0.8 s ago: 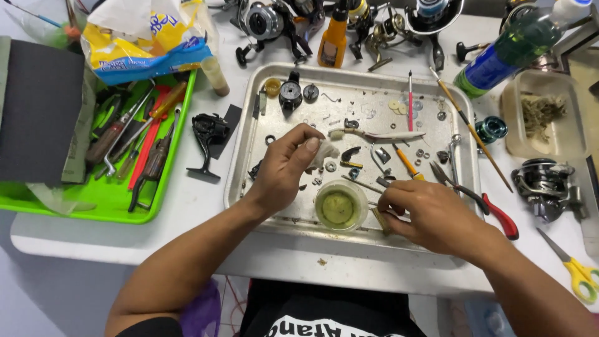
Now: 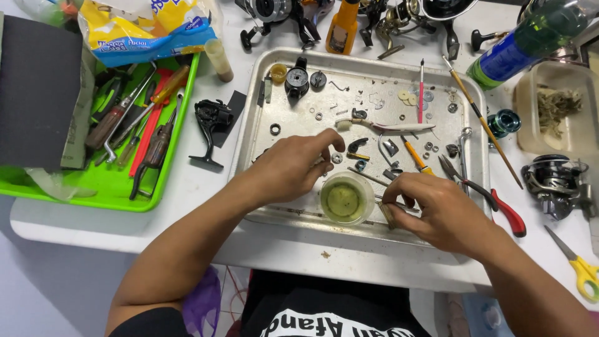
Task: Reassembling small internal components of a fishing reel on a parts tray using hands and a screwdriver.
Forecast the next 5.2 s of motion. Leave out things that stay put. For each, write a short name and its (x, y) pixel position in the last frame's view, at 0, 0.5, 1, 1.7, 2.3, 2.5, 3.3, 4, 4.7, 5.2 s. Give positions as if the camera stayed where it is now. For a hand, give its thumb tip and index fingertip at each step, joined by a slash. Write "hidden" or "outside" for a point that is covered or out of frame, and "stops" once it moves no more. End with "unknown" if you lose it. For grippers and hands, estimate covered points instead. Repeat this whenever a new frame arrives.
small clear plastic cup: (345, 199) (345, 200) (337, 185) (337, 181) (334, 187) (334, 186) (341, 190) stops
crumpled white tissue: (320, 164) hidden hidden (315, 155) (315, 161) (316, 159) (312, 152) (313, 154) stops
left hand: (328, 166)/(337, 152) (329, 182)/(332, 179) (324, 165)/(323, 161) (322, 160)/(322, 159) (324, 165)/(324, 163) (324, 166)/(324, 164) (330, 154)/(328, 149) (351, 171)/(355, 174) (343, 162)/(348, 162) (339, 154)/(343, 156)
right hand: (390, 208)/(390, 205) (389, 207)/(388, 203) (368, 220)/(368, 213) (363, 216)/(361, 211) (335, 168)/(339, 170) (331, 170)/(334, 169) (356, 174)/(354, 170) (359, 172)/(358, 162) (364, 172)/(364, 165) (360, 184)/(358, 175)

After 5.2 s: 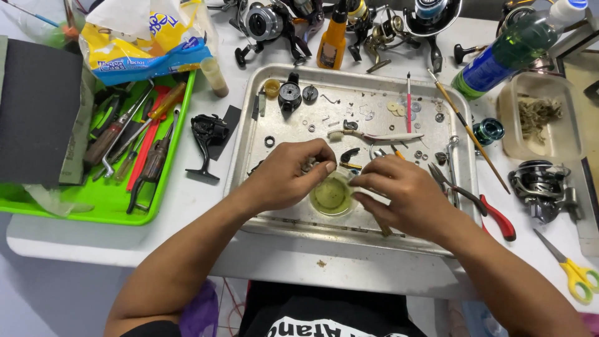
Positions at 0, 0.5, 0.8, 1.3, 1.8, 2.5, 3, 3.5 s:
crumpled white tissue: (310, 165) hidden hidden hidden (311, 187) (324, 173) (325, 179) (328, 188)
left hand: (331, 164)/(335, 166) (330, 159)/(335, 165) (326, 157)/(332, 161) (329, 159)/(336, 163) (317, 142)/(322, 146) (347, 180)/(357, 178) (353, 186)/(360, 183) (355, 193)/(361, 197)
right hand: (353, 192)/(351, 184) (332, 190)/(330, 180) (335, 183)/(331, 179) (334, 185)/(333, 185) (361, 189)/(362, 179) (389, 212)/(386, 205) (369, 183)/(364, 168) (357, 195)/(362, 187)

